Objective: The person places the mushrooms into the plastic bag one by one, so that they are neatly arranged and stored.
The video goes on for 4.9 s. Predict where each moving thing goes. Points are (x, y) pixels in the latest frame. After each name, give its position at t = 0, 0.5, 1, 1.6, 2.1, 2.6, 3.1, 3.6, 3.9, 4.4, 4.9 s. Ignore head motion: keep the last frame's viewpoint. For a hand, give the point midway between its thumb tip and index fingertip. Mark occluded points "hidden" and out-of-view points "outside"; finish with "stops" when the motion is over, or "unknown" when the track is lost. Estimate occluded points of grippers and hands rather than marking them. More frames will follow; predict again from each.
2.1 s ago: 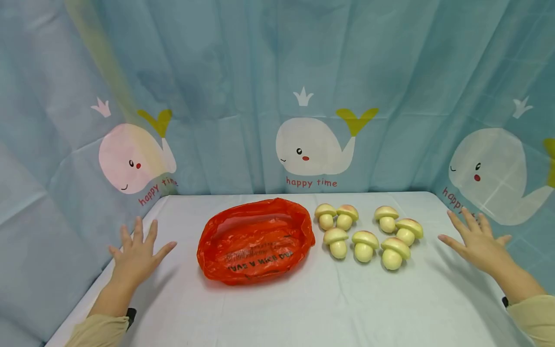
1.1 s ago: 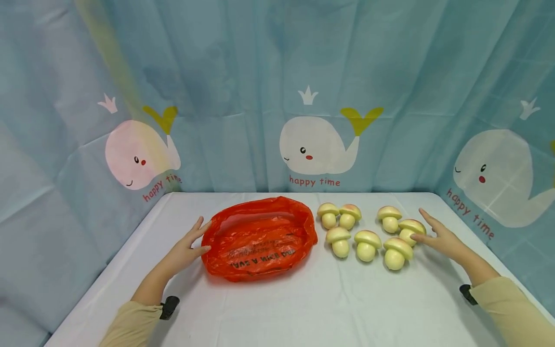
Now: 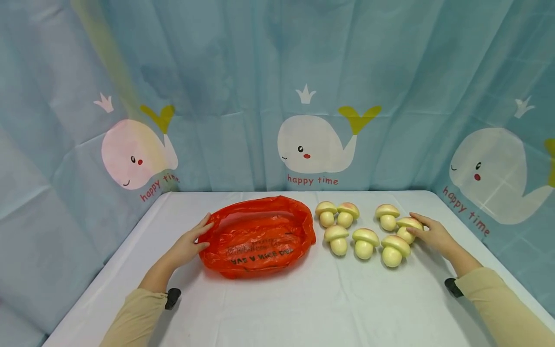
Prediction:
pale yellow toy mushroom: (408, 228) (420, 225) (422, 215) (412, 200) (402, 193) (379, 188) (351, 184) (315, 184) (295, 186) (263, 199) (247, 219)
right hand: (407, 221) (422, 216) (424, 209) (410, 198) (399, 188) (373, 188) (344, 185) (309, 185) (290, 187) (259, 201) (246, 224)

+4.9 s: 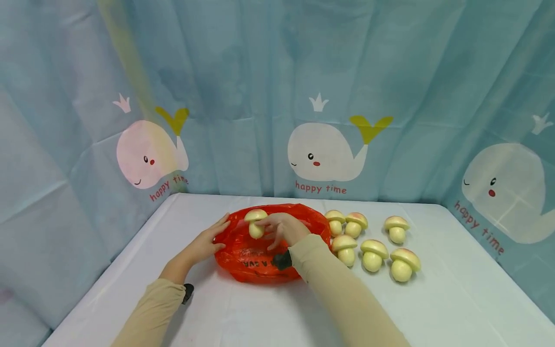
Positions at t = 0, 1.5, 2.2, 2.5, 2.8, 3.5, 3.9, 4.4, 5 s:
right hand: (254, 228) (248, 233) (250, 235) (255, 231) (265, 220) (306, 212) (332, 210) (367, 205) (395, 201)

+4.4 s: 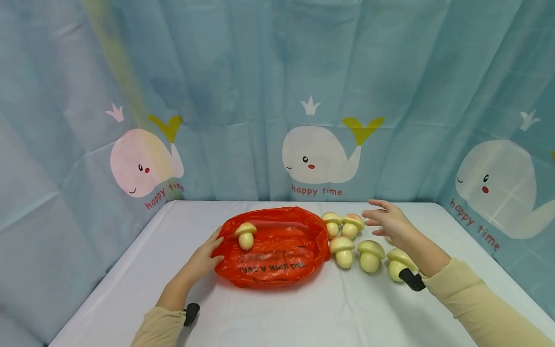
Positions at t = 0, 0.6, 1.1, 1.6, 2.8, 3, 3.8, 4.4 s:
pale yellow toy mushroom: (401, 264) (401, 264) (401, 264) (401, 264) (400, 263) (401, 263) (402, 235) (379, 219)
right hand: (362, 206) (390, 201) (400, 212) (402, 232) (395, 254) (396, 254) (399, 226) (373, 211)

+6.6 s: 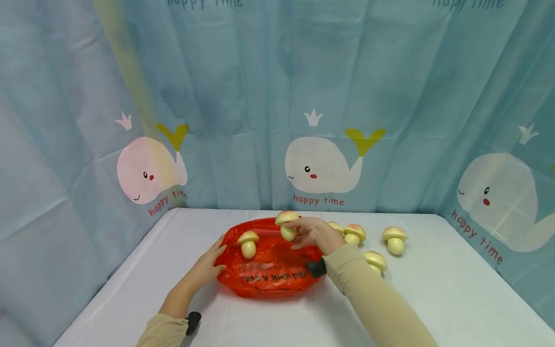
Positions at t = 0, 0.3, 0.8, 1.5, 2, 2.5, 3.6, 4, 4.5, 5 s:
pale yellow toy mushroom: (288, 225) (278, 234) (275, 238) stops
right hand: (281, 226) (274, 239) (272, 243) (267, 245) (266, 246) (271, 241) (336, 226) (358, 225) (371, 227) (367, 243)

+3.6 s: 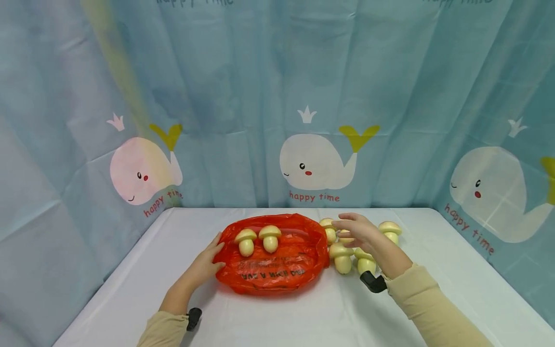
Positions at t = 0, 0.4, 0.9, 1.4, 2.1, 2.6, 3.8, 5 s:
pale yellow toy mushroom: (367, 262) (367, 262) (367, 262) (367, 262) (367, 261) (371, 253) (342, 208) (296, 227)
right hand: (331, 222) (352, 220) (366, 223) (362, 238) (361, 250) (366, 246) (334, 208) (290, 230)

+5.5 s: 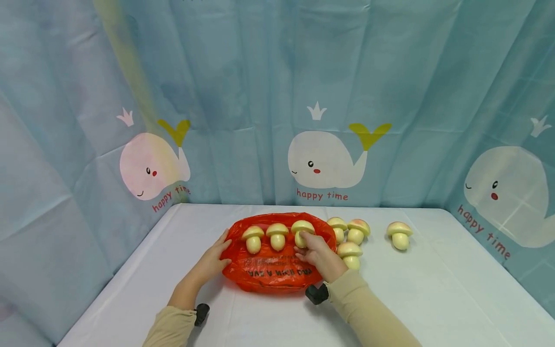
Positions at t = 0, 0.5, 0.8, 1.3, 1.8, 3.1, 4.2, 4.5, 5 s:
right hand: (296, 236) (298, 239) (296, 241) (299, 240) (303, 237) (343, 234) (344, 258) stops

